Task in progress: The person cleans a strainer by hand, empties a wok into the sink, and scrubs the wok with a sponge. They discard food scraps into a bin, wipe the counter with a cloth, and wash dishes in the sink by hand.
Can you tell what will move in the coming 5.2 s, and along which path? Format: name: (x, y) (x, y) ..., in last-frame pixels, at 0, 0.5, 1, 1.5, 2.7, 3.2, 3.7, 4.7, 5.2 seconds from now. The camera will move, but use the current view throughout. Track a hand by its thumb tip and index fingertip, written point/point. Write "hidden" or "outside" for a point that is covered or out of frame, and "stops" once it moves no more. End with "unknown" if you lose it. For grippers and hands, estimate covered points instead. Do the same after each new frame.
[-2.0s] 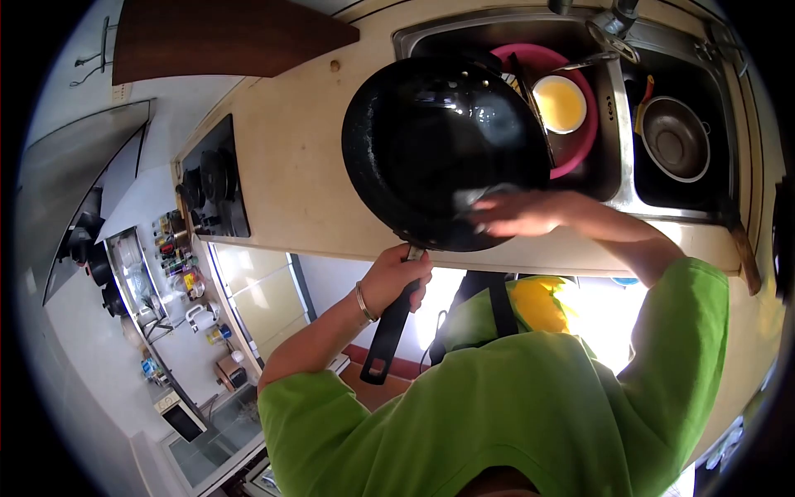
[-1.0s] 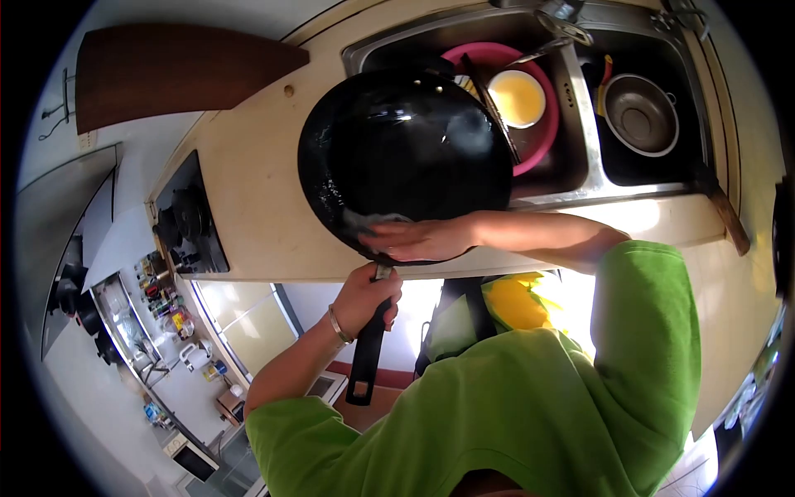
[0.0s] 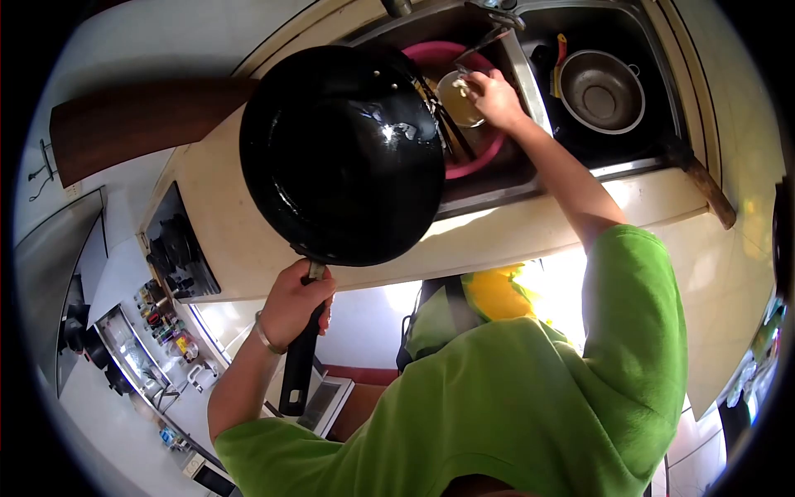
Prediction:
black wok: (342, 155) (311, 150) (309, 148) (314, 145) (329, 157) (324, 166) (322, 170) (340, 177) (349, 180)
thin beige gauze cloth: hidden hidden (460, 118) (469, 114) (467, 124) (468, 130) stops
left hand: (334, 283)/(329, 287) (308, 289)/(304, 291) (305, 285)/(301, 287) (311, 281)/(304, 283) (329, 291)/(322, 295) (330, 294)/(323, 298) (339, 303)/(332, 306) (362, 320)/(353, 315) (381, 323)/(370, 320)
right hand: (468, 89)/(467, 78) (459, 131)/(459, 131) (468, 128)/(468, 125) (473, 116)/(473, 117) (468, 120)/(471, 122) (461, 105)/(451, 110) (458, 120)/(460, 110) (458, 110)/(460, 121) (461, 108)/(461, 116)

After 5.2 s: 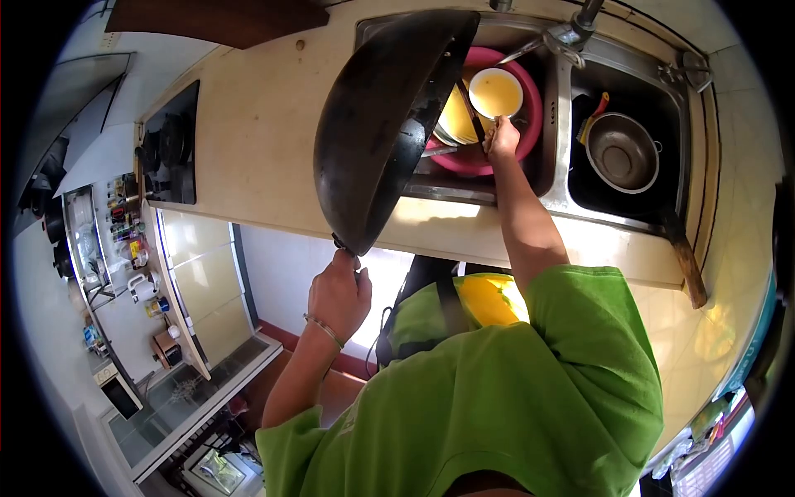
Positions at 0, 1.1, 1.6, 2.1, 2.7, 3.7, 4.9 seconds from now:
black wok: (388, 124) (289, 201) (245, 225) (242, 243) (225, 301) (198, 297) (198, 274)
thin beige gauze cloth: (492, 137) (557, 72) (563, 98) (645, 120) (454, 348) (240, 154) (260, 167)
left hand: (361, 270)/(351, 264) (284, 321)/(293, 320) (257, 321)/(262, 320) (259, 334)/(269, 330) (262, 397)/(272, 389) (227, 368)/(232, 360) (217, 350)/(224, 343)
right hand: (497, 116)/(495, 123) (566, 61)/(572, 69) (592, 74)/(601, 79) (636, 140)/(640, 135) (257, 258)/(275, 259) (272, 163)/(268, 156) (237, 156)/(227, 150)

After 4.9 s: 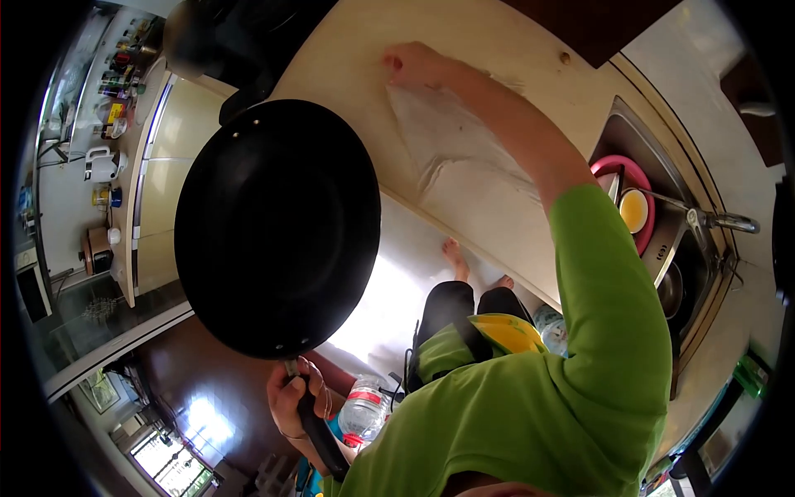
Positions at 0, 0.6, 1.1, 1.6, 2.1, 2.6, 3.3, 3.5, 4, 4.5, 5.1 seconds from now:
black wok: (277, 229) (318, 180) (314, 179) (317, 179) (340, 175) (424, 114) (455, 103) (453, 103) (476, 100) stops
thin beige gauze cloth: (457, 134) (480, 127) (471, 128) (474, 122) (539, 151) stops
striped white bowl: (609, 189) (609, 189) (609, 189) (609, 189) (609, 189) (609, 189) (609, 189) (609, 189) (609, 189) (590, 198) (600, 194)
left hand: (295, 384)/(303, 369) (303, 351)/(316, 337) (303, 355)/(313, 340) (305, 348)/(316, 333) (323, 341)/(334, 328) (397, 256)/(405, 251) (413, 211)/(418, 211) (407, 212)/(412, 212) (580, 292)/(580, 256) (589, 221)/(577, 225) (598, 214)/(585, 187)
right hand: (398, 87)/(384, 68) (560, 73)/(559, 67) (442, 60)/(436, 53) (466, 127)/(461, 121) (476, 106)/(472, 109) (612, 165)/(605, 171) (656, 227)/(646, 235) (656, 245)/(646, 259) (610, 249)/(609, 244) (604, 229)/(605, 226) (625, 242)/(624, 238)

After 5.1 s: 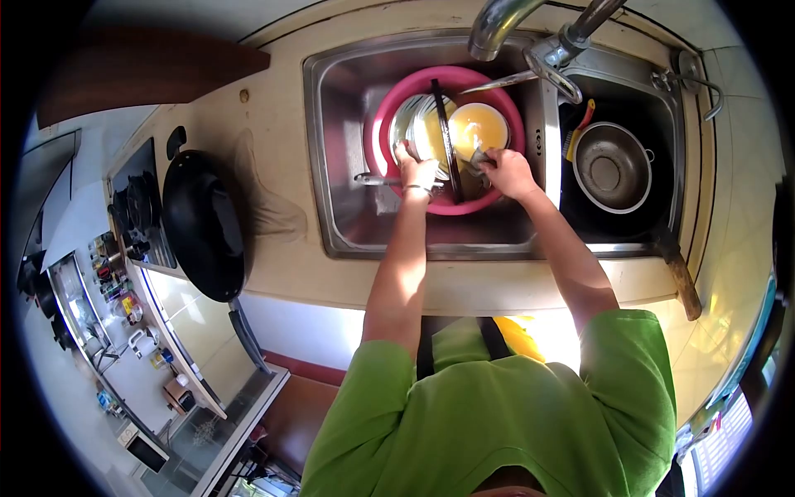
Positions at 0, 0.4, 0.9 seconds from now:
gray dishcloth: (481, 160) (458, 195) (437, 181)
striped white bowl: (430, 132) (438, 123) (398, 123)
left hand: (431, 159)/(403, 142) (444, 137)/(416, 112) (410, 152)/(372, 120)
right hand: (486, 164)/(488, 157) (457, 180)/(457, 167) (439, 164)/(435, 155)

